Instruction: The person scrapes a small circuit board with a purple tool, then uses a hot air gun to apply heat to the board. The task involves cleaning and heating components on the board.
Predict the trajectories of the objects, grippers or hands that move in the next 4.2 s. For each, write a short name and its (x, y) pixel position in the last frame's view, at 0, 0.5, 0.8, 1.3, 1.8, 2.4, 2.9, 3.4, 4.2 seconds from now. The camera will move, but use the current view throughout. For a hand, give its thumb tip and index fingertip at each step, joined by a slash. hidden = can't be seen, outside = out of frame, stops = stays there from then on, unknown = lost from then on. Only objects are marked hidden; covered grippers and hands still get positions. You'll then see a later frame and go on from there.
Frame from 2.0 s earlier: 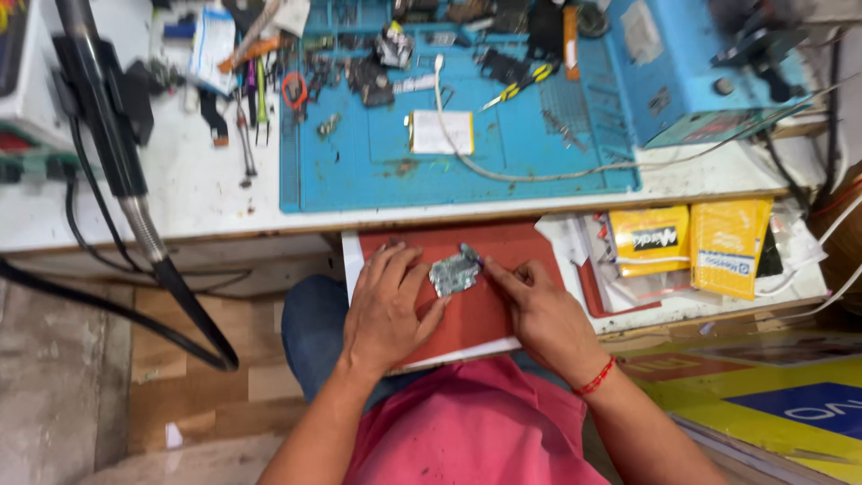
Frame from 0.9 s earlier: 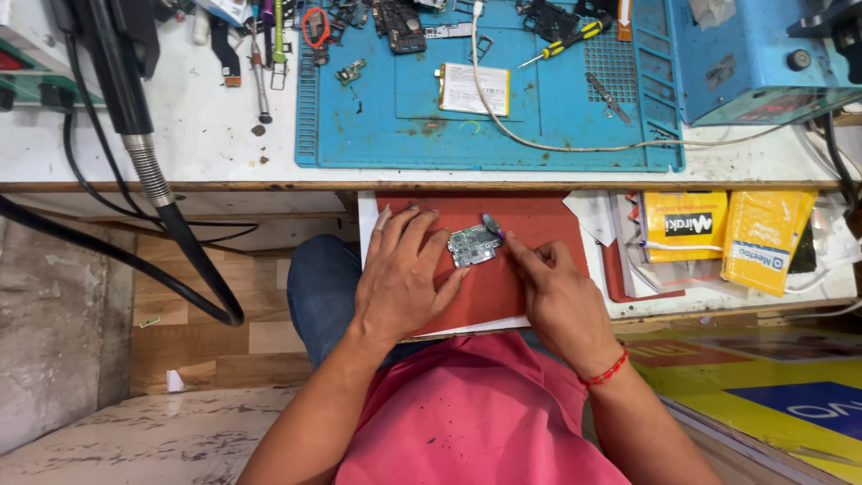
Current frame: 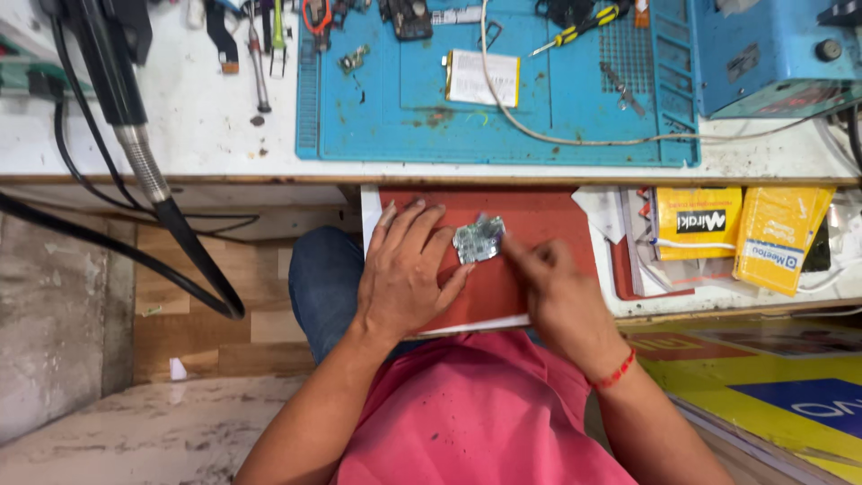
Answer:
purple toothbrush: (497, 234) (504, 230) (495, 246) (490, 247) (507, 243) (480, 259) (503, 237) (506, 226) (492, 227)
right hand: (528, 279)/(504, 237) (537, 284)/(515, 236) (539, 291)/(503, 245) (533, 292)/(496, 243) (535, 288)/(513, 245) (515, 298)/(487, 255) (535, 279)/(510, 236) (537, 271)/(515, 229) (519, 272)/(500, 236)

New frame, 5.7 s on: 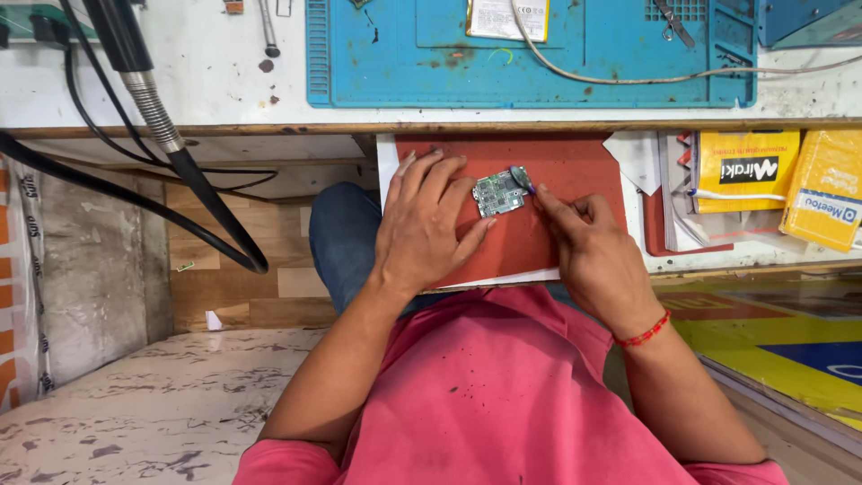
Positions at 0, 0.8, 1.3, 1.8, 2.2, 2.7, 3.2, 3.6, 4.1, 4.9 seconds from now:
purple toothbrush: (531, 189) (512, 186) (501, 207) (513, 208) (518, 195) (502, 213) (498, 205) (516, 195) (516, 178) (524, 176)
left hand: (489, 224)/(470, 181) (476, 226)/(451, 180) (490, 225)/(466, 180) stops
right hand: (559, 233)/(538, 192) (549, 225)/(521, 190) (542, 241)/(517, 208) (553, 250)/(519, 204) (554, 243)/(525, 199) (546, 256)/(513, 210) (539, 245)/(506, 202) (548, 241)/(522, 197) (553, 234)/(525, 189) (552, 219)/(530, 183)

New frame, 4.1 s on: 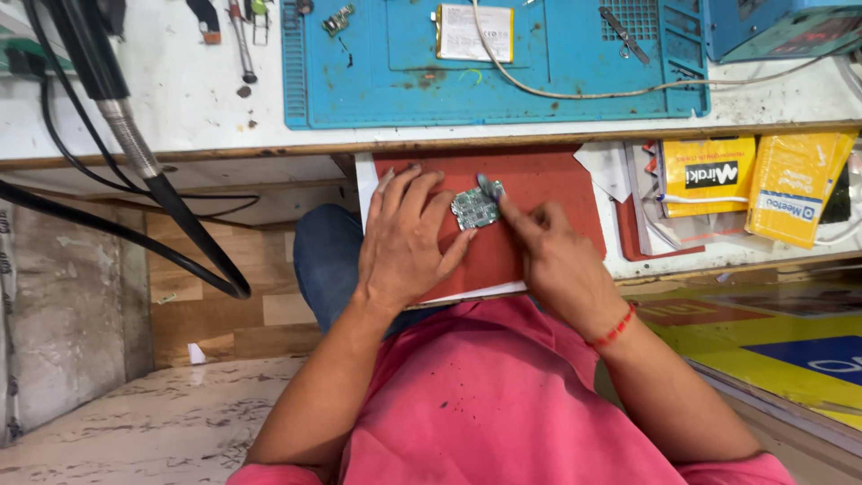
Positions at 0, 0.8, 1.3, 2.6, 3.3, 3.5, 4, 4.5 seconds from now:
purple toothbrush: (496, 193) (503, 191) (506, 192) (496, 208) (509, 200) (493, 214) (483, 219) (479, 219)
right hand: (534, 246)/(505, 203) (533, 231)/(510, 197) (540, 238)/(518, 197) (532, 246)/(501, 206) (539, 243)/(516, 202) (531, 251)/(504, 212) (523, 255)/(495, 218) (517, 257)/(485, 218)

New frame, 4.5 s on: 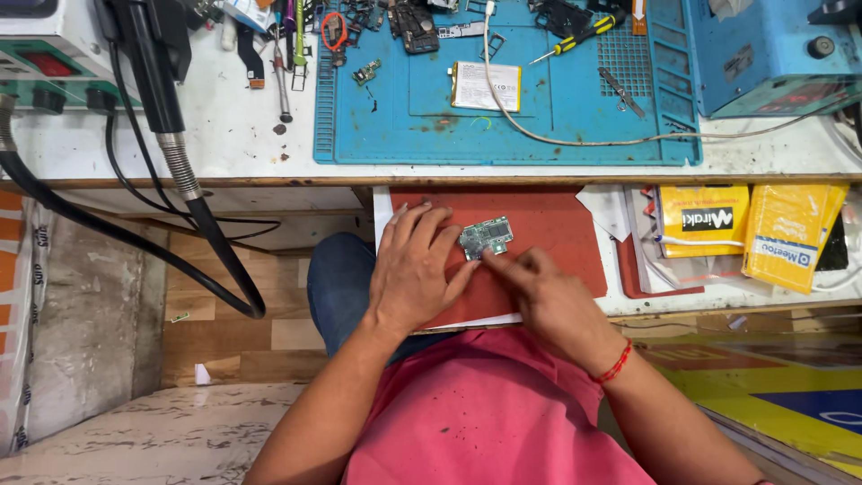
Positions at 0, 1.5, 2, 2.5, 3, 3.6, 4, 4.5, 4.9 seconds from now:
purple toothbrush: (482, 252) (501, 227) (494, 252) (486, 263) (487, 243) (490, 252) (506, 247) (502, 225) (516, 252)
right hand: (517, 289)/(488, 251) (533, 268)/(513, 233) (532, 290)/(501, 249) (527, 294)/(497, 260) (526, 282)/(495, 240) (532, 291)/(494, 249) (539, 294)/(513, 247) (531, 282)/(513, 240) (539, 291)/(518, 242)

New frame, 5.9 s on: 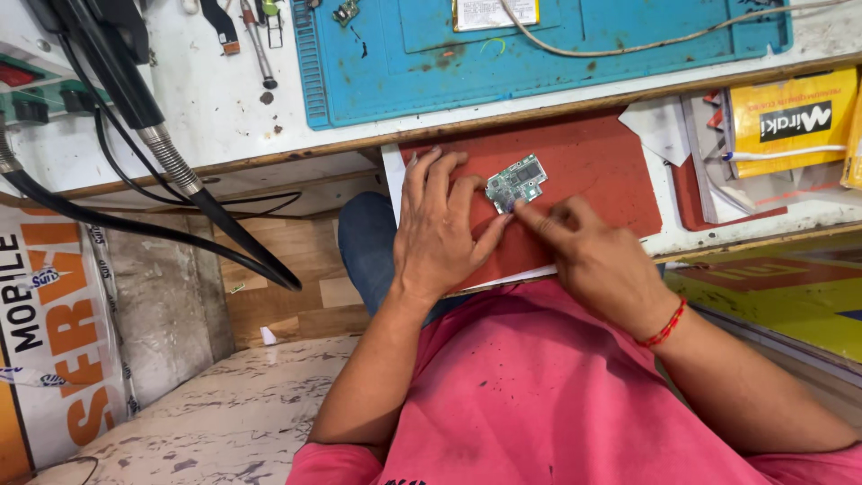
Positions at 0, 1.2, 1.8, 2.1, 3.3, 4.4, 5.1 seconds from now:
purple toothbrush: (513, 203) (514, 197) (523, 185) (536, 160) (534, 183) (537, 174) (536, 184)
right hand: (559, 240)/(520, 200) (561, 236)/(518, 195) (567, 226)/(530, 184) (572, 217)/(540, 175) (572, 223)/(543, 188) (579, 218)/(546, 176) (582, 226)/(543, 182)

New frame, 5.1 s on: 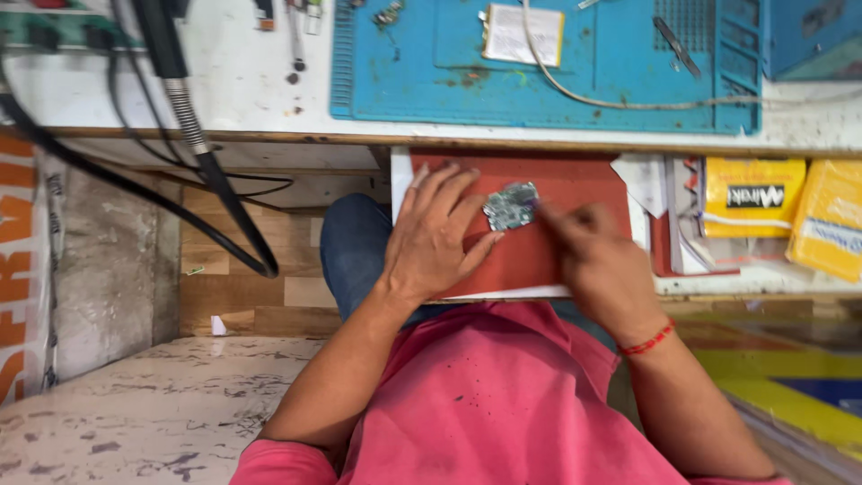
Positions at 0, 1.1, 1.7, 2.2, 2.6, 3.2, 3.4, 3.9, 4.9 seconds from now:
purple toothbrush: (536, 205) (646, 211) stops
black hot air gun: (159, 36) (470, 228) (408, 255) (417, 239) (425, 246) (423, 233) (412, 231) (423, 240) (431, 252)
left hand: (496, 237)/(481, 197) (473, 264)/(442, 232) (451, 239)/(461, 211) (470, 225)/(463, 191) (475, 229)/(467, 197) (475, 224)/(466, 195) (468, 227)/(462, 197) (477, 231)/(466, 202) (484, 242)/(474, 213)
right hand: (572, 251)/(544, 204) (529, 242)/(542, 199) (543, 228)/(580, 179) (561, 208)/(563, 172) (555, 207)/(551, 170) (548, 206)/(543, 171) stops

